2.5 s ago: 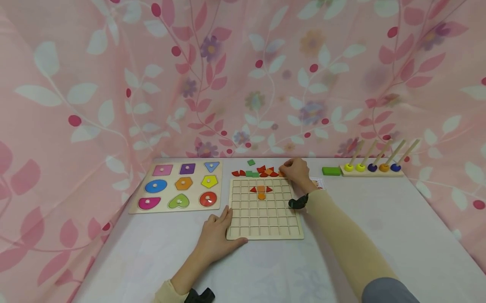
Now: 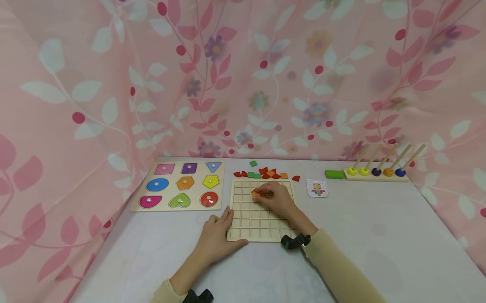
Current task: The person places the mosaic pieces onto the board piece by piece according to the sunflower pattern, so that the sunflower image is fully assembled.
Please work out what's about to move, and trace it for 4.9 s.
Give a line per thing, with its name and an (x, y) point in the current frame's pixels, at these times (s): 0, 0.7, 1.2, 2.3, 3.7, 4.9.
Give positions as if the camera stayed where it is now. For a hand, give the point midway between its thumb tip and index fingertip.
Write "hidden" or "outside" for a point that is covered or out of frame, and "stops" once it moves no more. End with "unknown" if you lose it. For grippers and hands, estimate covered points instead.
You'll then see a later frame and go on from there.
right hand: (252, 196) (252, 197) (261, 187) (269, 188) (284, 174) (283, 172)

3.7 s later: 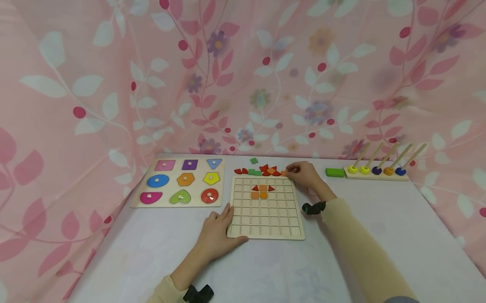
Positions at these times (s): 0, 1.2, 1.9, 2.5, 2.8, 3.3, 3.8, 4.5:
orange square tile: (285, 173) (285, 171) (280, 183) (274, 192) (273, 196) stops
right hand: (285, 172) (284, 170) (280, 184) (273, 194) stops

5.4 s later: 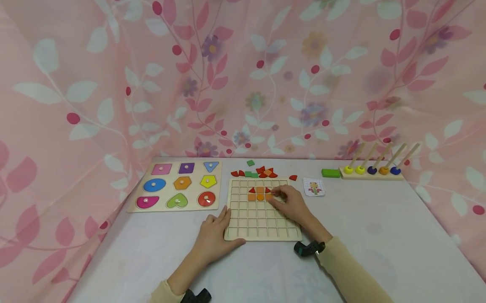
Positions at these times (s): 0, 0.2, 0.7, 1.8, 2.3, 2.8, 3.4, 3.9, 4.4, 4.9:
orange square tile: (268, 172) (268, 172) (268, 172) (268, 171) (269, 172) (267, 176) (262, 193) (261, 207) stops
right hand: (268, 197) (268, 196) (267, 175) (267, 172) (268, 172) (266, 176) (262, 195) (260, 210) stops

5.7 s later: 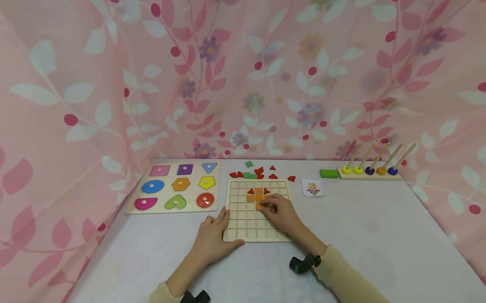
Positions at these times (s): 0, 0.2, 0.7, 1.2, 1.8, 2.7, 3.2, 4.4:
right hand: (258, 209) (257, 208) (258, 208) (258, 208) (258, 208) (271, 171) (274, 165) (272, 167)

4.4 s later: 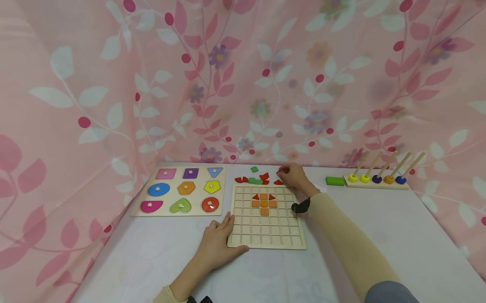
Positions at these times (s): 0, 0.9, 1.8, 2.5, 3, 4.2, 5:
red triangle tile: (279, 173) (276, 195) (273, 211) stops
right hand: (277, 172) (273, 198) (272, 211) (272, 211) (272, 211) (274, 196) (268, 176)

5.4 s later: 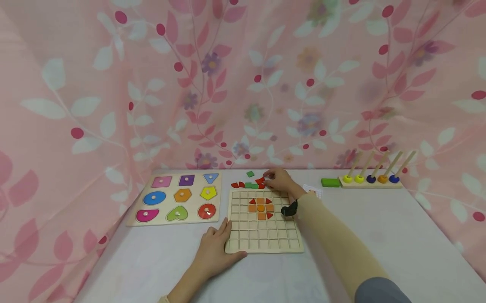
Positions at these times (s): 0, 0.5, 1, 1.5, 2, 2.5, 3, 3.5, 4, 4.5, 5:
red triangle tile: (263, 178) (263, 178) (263, 178) (258, 199) (255, 213) stops
right hand: (262, 180) (262, 179) (264, 179) (258, 202) (254, 216) stops

